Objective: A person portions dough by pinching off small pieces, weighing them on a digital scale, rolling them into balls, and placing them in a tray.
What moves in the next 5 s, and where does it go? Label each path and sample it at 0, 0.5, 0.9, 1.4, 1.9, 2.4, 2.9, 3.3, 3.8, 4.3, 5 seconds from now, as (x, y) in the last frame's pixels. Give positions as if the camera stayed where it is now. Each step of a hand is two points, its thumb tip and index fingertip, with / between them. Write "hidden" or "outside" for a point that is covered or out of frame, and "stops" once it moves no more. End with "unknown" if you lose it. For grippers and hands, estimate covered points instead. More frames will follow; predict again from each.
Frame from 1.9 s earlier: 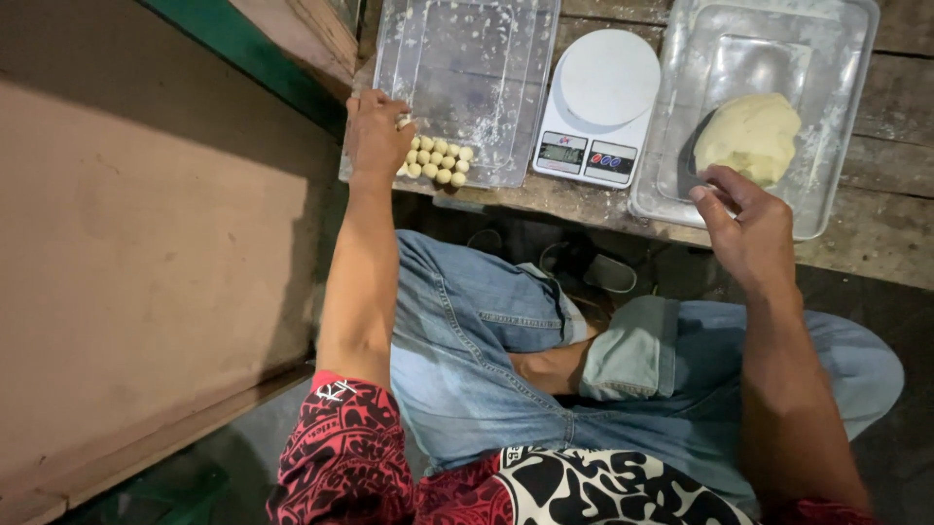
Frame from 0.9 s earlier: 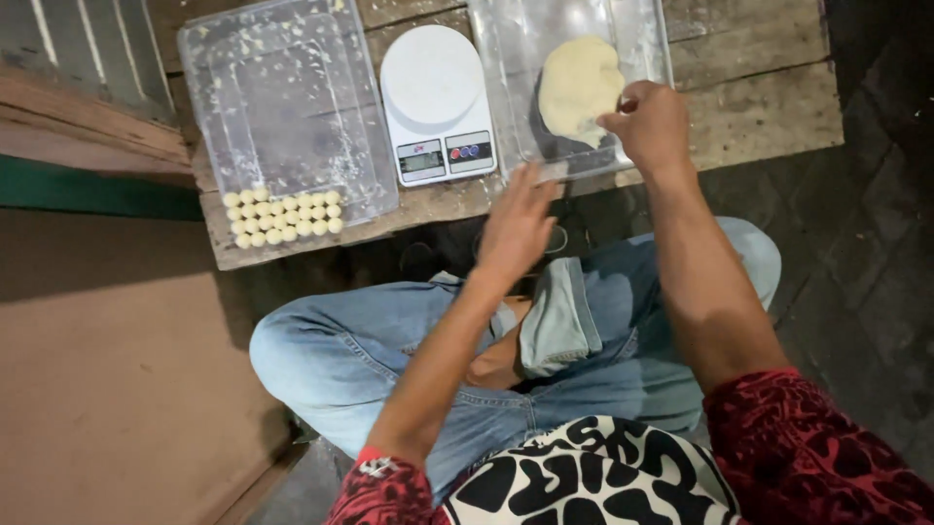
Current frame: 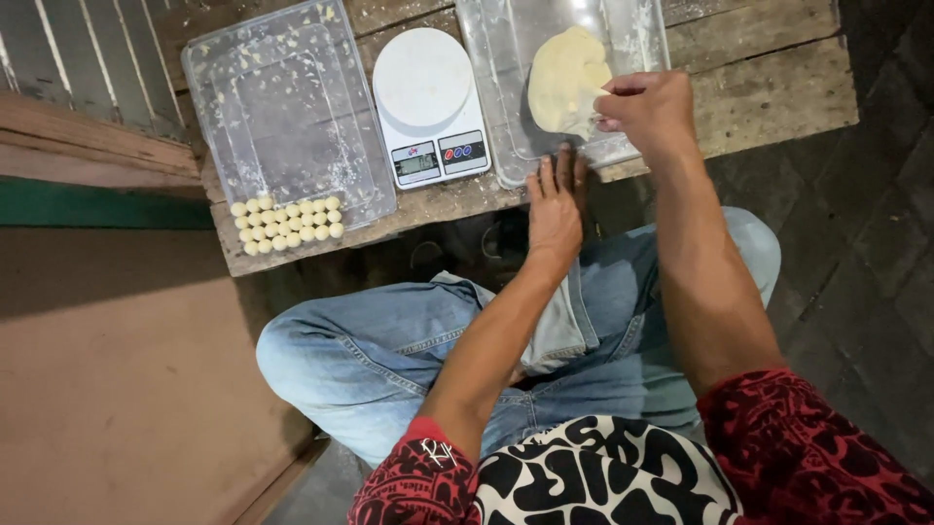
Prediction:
small dough piece: (600, 105) (583, 101) (527, 121) (430, 90) (416, 98) (416, 98) (425, 100) hidden hidden hidden hidden
left hand: (578, 202)/(582, 157) (586, 201)/(579, 158) (546, 140)/(519, 116) (439, 88)/(424, 84) (397, 141)/(389, 130) (457, 167)/(449, 154) (433, 106)/(433, 100) (446, 181)/(459, 186) (444, 201)/(471, 178) (421, 194)/(457, 158) (429, 226)/(481, 207)
right hand: (594, 100)/(601, 93) (587, 101)/(592, 89) (542, 112)/(534, 104) (550, 88)/(543, 86) (546, 103)/(544, 93) (545, 137)/(542, 119) (497, 159)/(492, 126) (449, 203)/(433, 176) (439, 221)/(435, 162) (430, 223)/(415, 166) (419, 247)/(407, 182)

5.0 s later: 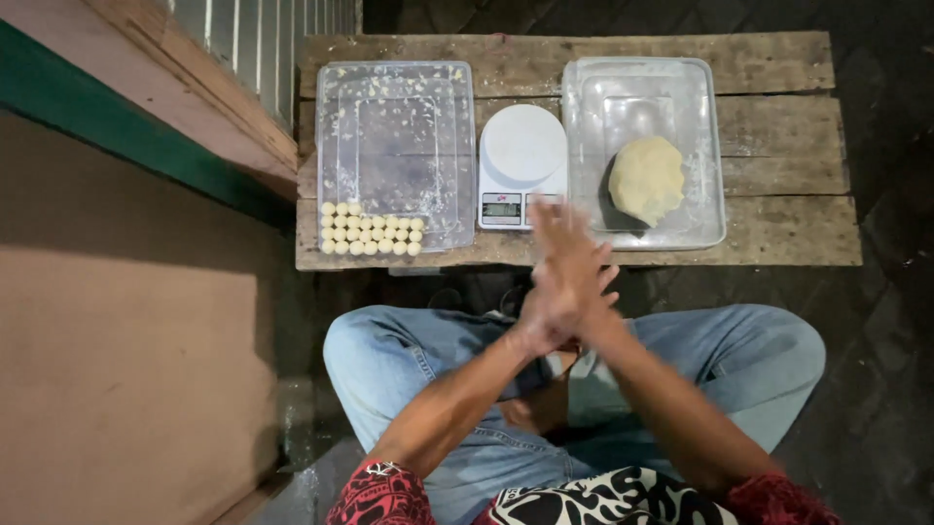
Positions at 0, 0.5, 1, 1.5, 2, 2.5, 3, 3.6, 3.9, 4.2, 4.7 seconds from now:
large yellow dough lump: (647, 179) (647, 179) (647, 179) (647, 179) (647, 179) (647, 179) (647, 179) (645, 179) (647, 168) (638, 159) (638, 122)
small dough piece: hidden hidden hidden (478, 241) (360, 204) (362, 212) stops
left hand: (540, 260)/(586, 255) (558, 253)/(579, 254) (535, 280)/(537, 235) (486, 239)/(489, 231) (362, 205)/(363, 194) (352, 208)/(360, 199) (341, 200)/(338, 182) (612, 304)/(625, 253) (622, 279)/(631, 256) (626, 274)/(633, 249) (628, 257)/(632, 247)
right hand: (535, 275)/(542, 217) (545, 264)/(547, 212) (533, 265)/(538, 210) (677, 204)/(652, 188) (651, 194)/(630, 189) (646, 194)/(630, 190) (674, 195)/(664, 186) (606, 216)/(642, 168) (608, 187)/(640, 153) (614, 143)/(643, 128) (620, 80)/(668, 111)

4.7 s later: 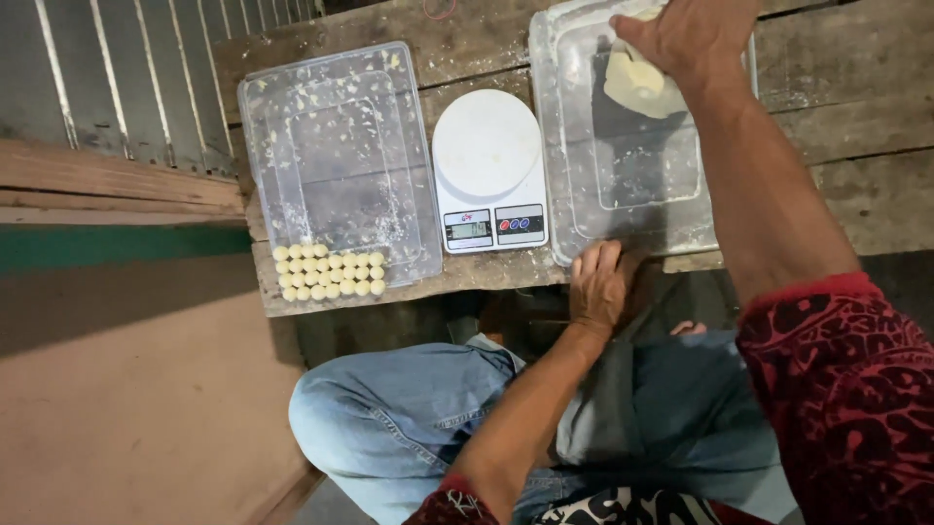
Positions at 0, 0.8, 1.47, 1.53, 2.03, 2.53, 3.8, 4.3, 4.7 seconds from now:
large yellow dough lump: (648, 67) (646, 176) (650, 154) (656, 138) (668, 84) (677, 38) (699, 149) (688, 163) (679, 174)
left hand: (633, 259)/(638, 247) (633, 262)/(633, 239) (630, 262)/(637, 249) (632, 272)/(632, 262) (633, 257)/(631, 249) (651, 253)/(648, 249) (644, 268)/(645, 262) (635, 258)/(636, 253) (629, 249)/(634, 250)
right hand: (613, 16)/(686, 53) (585, 199)/(621, 151) (580, 182)/(627, 109) (585, 168)/(632, 92) unknown

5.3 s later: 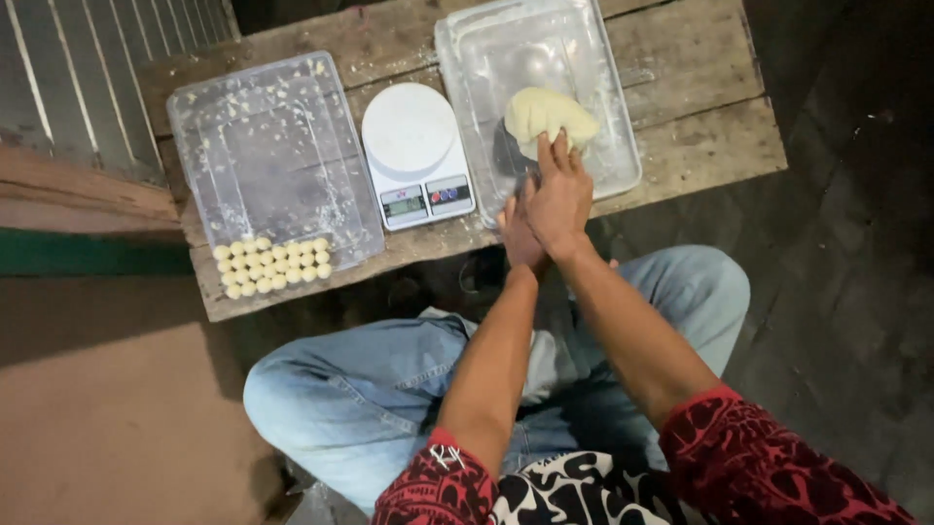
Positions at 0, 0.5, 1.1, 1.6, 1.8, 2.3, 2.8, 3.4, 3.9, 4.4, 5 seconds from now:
large yellow dough lump: (549, 121) (538, 133) (533, 143) stops
small dough piece: hidden hidden hidden hidden hidden (575, 150) (580, 124) (534, 151) (433, 135) (418, 133) (418, 133)
left hand: (549, 210)/(545, 192) (552, 215)/(550, 212) (543, 214)/(540, 199) (553, 202)/(553, 196) (563, 182)/(565, 149) (544, 183)/(565, 136) (558, 173)/(541, 122) (528, 158)/(522, 151) (434, 131)/(429, 131) (457, 212)/(455, 212) (496, 305)/(497, 306)
right hand: (529, 176)/(543, 132) (508, 163)/(511, 108) (508, 192)/(496, 153) (577, 163)/(595, 134) (565, 156)/(576, 142) (567, 155)/(573, 149) (586, 127)/(583, 117) (544, 154)/(545, 148) (546, 139)/(543, 132) (550, 135)/(550, 130) (531, 215)/(524, 211)

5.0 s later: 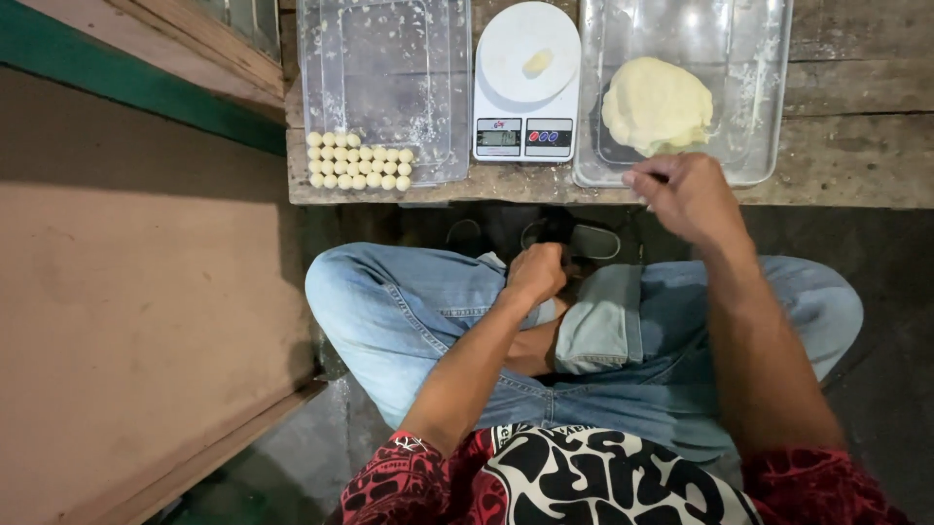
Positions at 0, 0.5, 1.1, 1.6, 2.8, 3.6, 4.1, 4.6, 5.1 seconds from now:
small dough piece: (537, 63) (537, 63) (575, 152) (558, 184) (548, 179) (513, 194) hidden hidden hidden
left hand: (559, 268)/(560, 269) (540, 128)/(533, 123) (571, 153)/(571, 137) (549, 189)/(545, 175) (543, 179)/(544, 171) (509, 159)/(539, 143) (534, 221)/(563, 141) (539, 215)/(581, 155) (550, 205)/(563, 201)
right hand: (635, 181)/(628, 175) (603, 169)/(601, 160) (570, 158)/(580, 142) (557, 189)/(563, 174) (544, 192)/(550, 171) (509, 205)/(509, 188) (536, 241)/(527, 158) (540, 220)/(532, 148) (523, 263)/(512, 186)

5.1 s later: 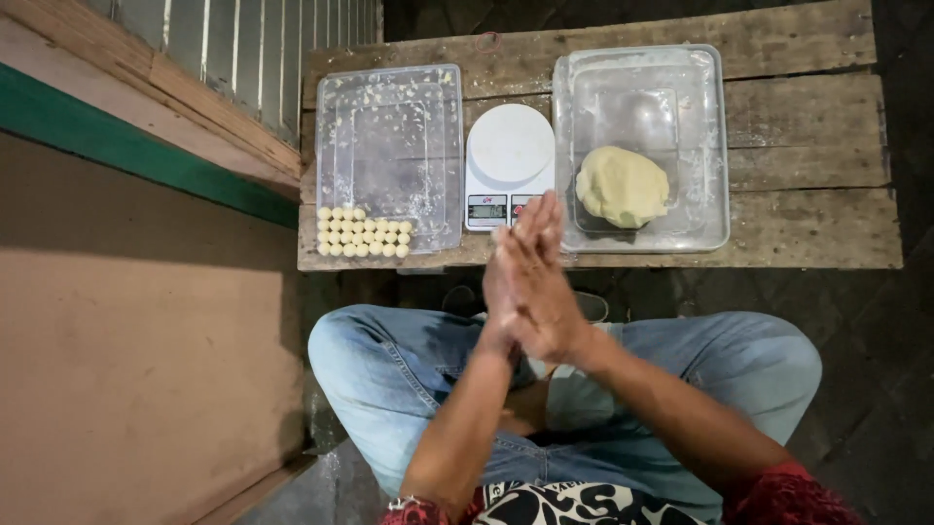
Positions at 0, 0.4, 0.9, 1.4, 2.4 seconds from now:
small dough piece: hidden hidden (521, 258) (372, 200) (367, 218)
left hand: (531, 266)/(542, 263) (502, 254)/(531, 196) (522, 257)/(528, 241) (380, 204)/(374, 192) (292, 181)/(271, 163)
right hand: (506, 313)/(494, 246) (502, 315)/(479, 253) (601, 209)/(580, 166) (585, 205)/(561, 182) (569, 204)/(555, 192)

